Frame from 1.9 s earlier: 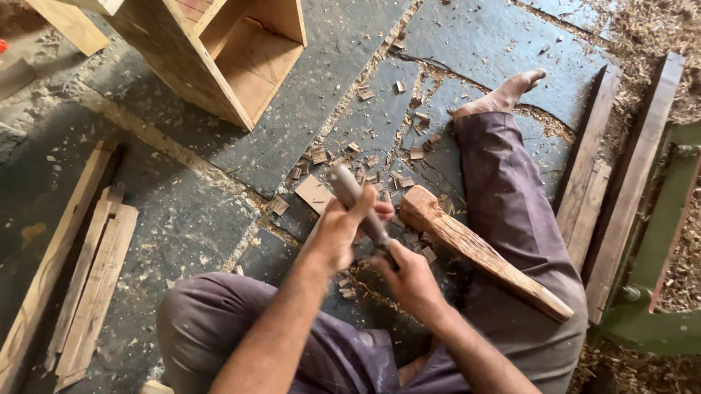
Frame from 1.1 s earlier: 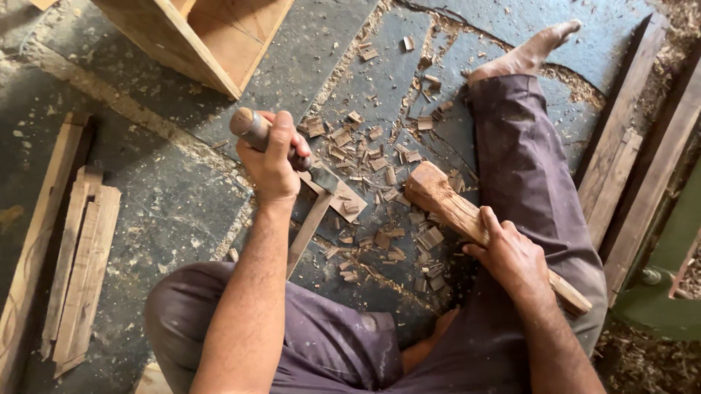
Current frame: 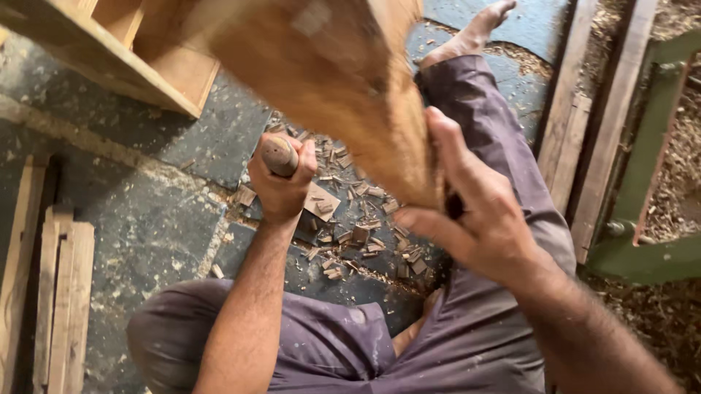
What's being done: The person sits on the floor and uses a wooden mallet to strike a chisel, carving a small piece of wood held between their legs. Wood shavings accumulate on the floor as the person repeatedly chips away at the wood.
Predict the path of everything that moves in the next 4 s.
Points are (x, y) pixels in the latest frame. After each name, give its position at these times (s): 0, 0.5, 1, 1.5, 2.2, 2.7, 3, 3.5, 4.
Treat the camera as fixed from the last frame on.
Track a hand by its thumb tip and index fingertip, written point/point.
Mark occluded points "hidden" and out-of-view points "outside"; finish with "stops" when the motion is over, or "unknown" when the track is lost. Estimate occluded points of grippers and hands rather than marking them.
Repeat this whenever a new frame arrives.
wooden mallet: (361, 98) (285, 103) (277, 134) (296, 158) (300, 159) (431, 191) (447, 195) stops
wood-handled chisel: (282, 162) hidden hidden hidden hidden (270, 175) (368, 186) (381, 178) (385, 177)
narrow wooden strip: (277, 230) (277, 230) (277, 230) (277, 230) (277, 230) (277, 230) (277, 230) (290, 192) (300, 213)
left hand: (308, 145)/(296, 150) (308, 148)/(299, 139) (310, 155)/(287, 136) (297, 151)/(289, 134) (306, 152)/(284, 130) (296, 156)/(282, 159) (353, 176)/(352, 158) (314, 225)/(286, 203) (306, 236)/(275, 210)
right hand: (396, 218)/(426, 124) (356, 229)/(364, 135) (345, 229)/(353, 136) (345, 228)/(345, 140) (346, 233)/(350, 152) (427, 224)/(437, 175) (373, 229)/(367, 215) (389, 213)/(390, 216) (389, 210)/(391, 214)

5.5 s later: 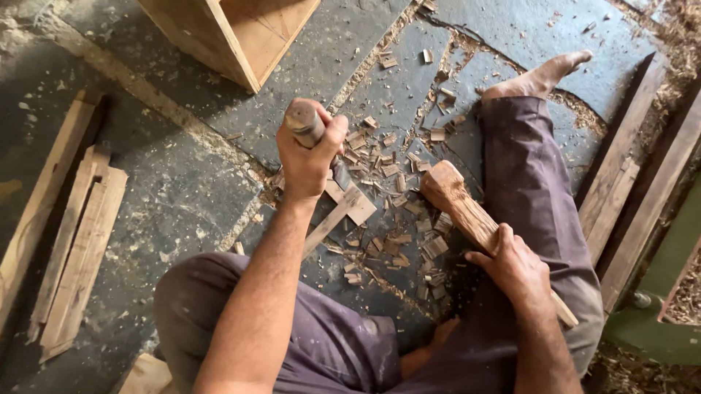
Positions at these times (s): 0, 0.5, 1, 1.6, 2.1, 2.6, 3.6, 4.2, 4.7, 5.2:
wooden mallet: (482, 228) (480, 228) (481, 226) (480, 230) (473, 226) (415, 144) (389, 165) (416, 133) (404, 166) (405, 155)
wood-handled chisel: (314, 140) (331, 135) (325, 139) (329, 137) (324, 140) (343, 161) (345, 181) (359, 164) (356, 161) (352, 157)
left hand: (342, 120)/(328, 122) (361, 130)/(348, 136) (359, 133)/(346, 138) (362, 133)/(348, 139) (358, 131)/(344, 138) (381, 149)/(365, 145) (375, 171)/(374, 158) (385, 169)/(382, 166) (384, 169)/(385, 161) (377, 172)/(367, 141)
right hand: (467, 255)/(502, 230) (470, 259)/(502, 227) (475, 257)/(505, 225) (476, 260)/(504, 229) (472, 260)/(496, 214) (447, 228)/(468, 152) (453, 229)/(449, 156) (455, 219)/(473, 147) (449, 228)/(443, 160) (448, 223)/(453, 159)

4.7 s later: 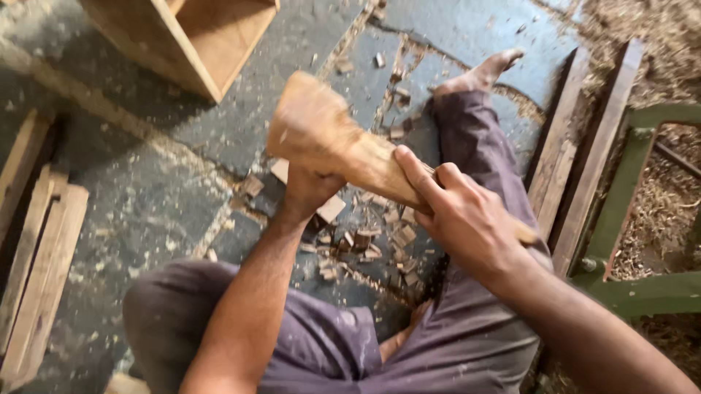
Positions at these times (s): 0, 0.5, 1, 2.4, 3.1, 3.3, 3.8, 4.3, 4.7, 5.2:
wooden mallet: (367, 161) (367, 152) (426, 208) (430, 216) (430, 216) (430, 216) (429, 214) (578, 137) (443, 118) (518, 95)
wood-handled chisel: (321, 162) (317, 158) (313, 152) (367, 190) (359, 193) (327, 193) (298, 139) (340, 151) (337, 152) (350, 147)
narrow wooden strip: hidden hidden hidden (282, 206) (287, 200) (289, 200) (300, 200) stops
left hand: (349, 167)/(349, 160) (343, 171)/(330, 142) (348, 153)/(338, 154) (275, 225)/(270, 207) (294, 197)/(276, 188) (317, 160)/(331, 159) (327, 134)/(314, 139) (362, 152)/(353, 145) (361, 156)/(350, 151) (369, 154)/(361, 145)
right hand: (415, 214)/(402, 151) (414, 210)/(411, 150) (433, 248)/(437, 203) (372, 239)/(374, 237) (364, 241)/(365, 237) (338, 243)/(342, 219) (437, 250)/(450, 205) (482, 208)/(484, 201) (446, 212)/(468, 166) (438, 209)/(475, 167)

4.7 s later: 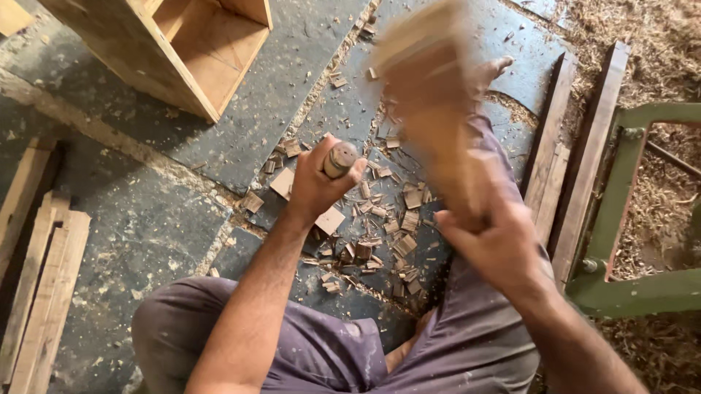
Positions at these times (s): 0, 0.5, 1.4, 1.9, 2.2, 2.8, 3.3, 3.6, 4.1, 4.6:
wooden mallet: (444, 126) (519, 102) (469, 152) (591, 132) (397, 123) (374, 162) (529, 126) (526, 127) (518, 111) (378, 109)
wood-handled chisel: (338, 162) (351, 157) (312, 164) (323, 161) (325, 173) (326, 174) (302, 151) (305, 149) (302, 155) (292, 162)
left hand: (362, 165)/(351, 161) (370, 163)/(362, 155) (338, 162)/(326, 167) (350, 162)/(338, 165) (350, 171)/(339, 169) (351, 177)/(338, 172) (329, 155)/(318, 160) (335, 152)/(323, 157) (329, 159)/(316, 161) (321, 166)/(311, 160)
right hand: (450, 221)/(471, 174) (442, 219)/(477, 175) (441, 245)/(477, 185) (462, 220)/(483, 187) (432, 220)/(456, 160) (422, 221)/(435, 166) (457, 230)/(486, 213) (455, 227)/(473, 214) (449, 220)/(463, 204) (416, 190)/(427, 168)

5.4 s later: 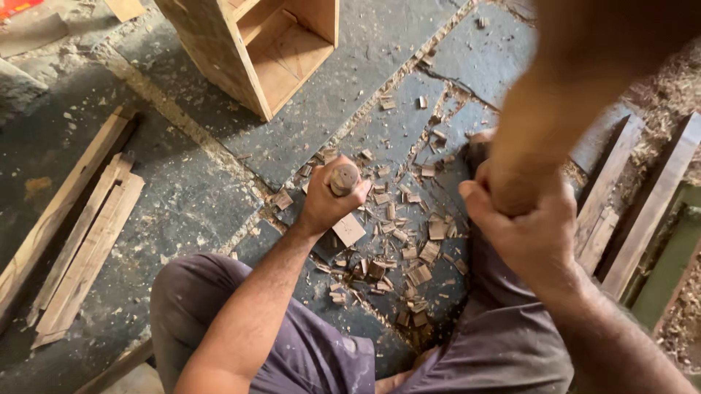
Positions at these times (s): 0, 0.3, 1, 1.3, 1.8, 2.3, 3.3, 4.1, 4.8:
wooden mallet: (559, 98) (391, 169) (447, 203) (507, 262) stops
wood-handled chisel: (342, 182) (340, 187) (341, 187) (377, 202) (401, 243) (391, 233) (375, 209) hidden hidden
narrow wooden strip: (345, 219) (345, 219) (345, 219) (345, 219) (327, 230) (356, 220) (389, 255) hidden hidden
left hand: (364, 189)/(353, 188) (362, 193)/(365, 178) (365, 177)/(351, 180) (395, 197)/(396, 207) (315, 246)/(307, 236) (368, 231)/(350, 198) (407, 216)/(394, 208) (398, 239)/(393, 215) (400, 236)/(399, 218)
right hand: (459, 195)/(483, 155) (441, 218)/(447, 152) (466, 261)/(479, 214) (413, 286)/(429, 235) (398, 290)/(400, 293) (400, 287)/(380, 277) (439, 230)/(438, 205) (330, 193)/(371, 224) (353, 188)/(375, 222)

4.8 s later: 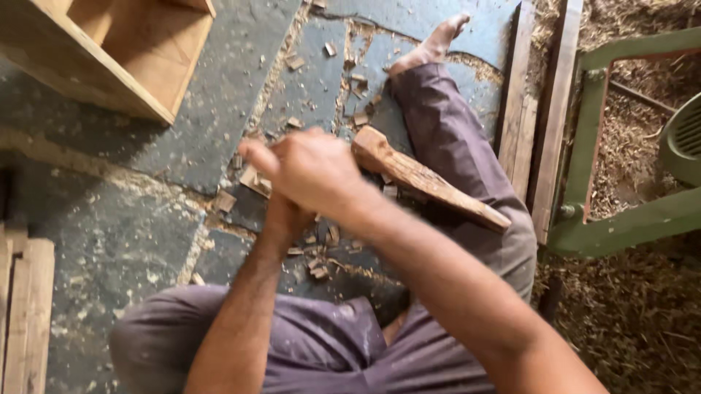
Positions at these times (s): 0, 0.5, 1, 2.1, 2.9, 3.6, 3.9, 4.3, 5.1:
left hand: (322, 178)/(314, 159) (322, 175)/(310, 149) (314, 182)/(312, 161) (315, 167)/(301, 169) (334, 181)/(324, 156) (322, 165)/(312, 148) (290, 162)/(312, 148) (308, 169)/(311, 147) (325, 188)/(313, 160)
right hand: (240, 147)/(285, 175) (224, 145)/(280, 167) (211, 154)/(273, 181) (305, 105)/(296, 120) (235, 149)/(284, 175) (240, 130)/(252, 124) (229, 149)/(276, 164) (238, 143)/(271, 159) (227, 158)/(276, 173)

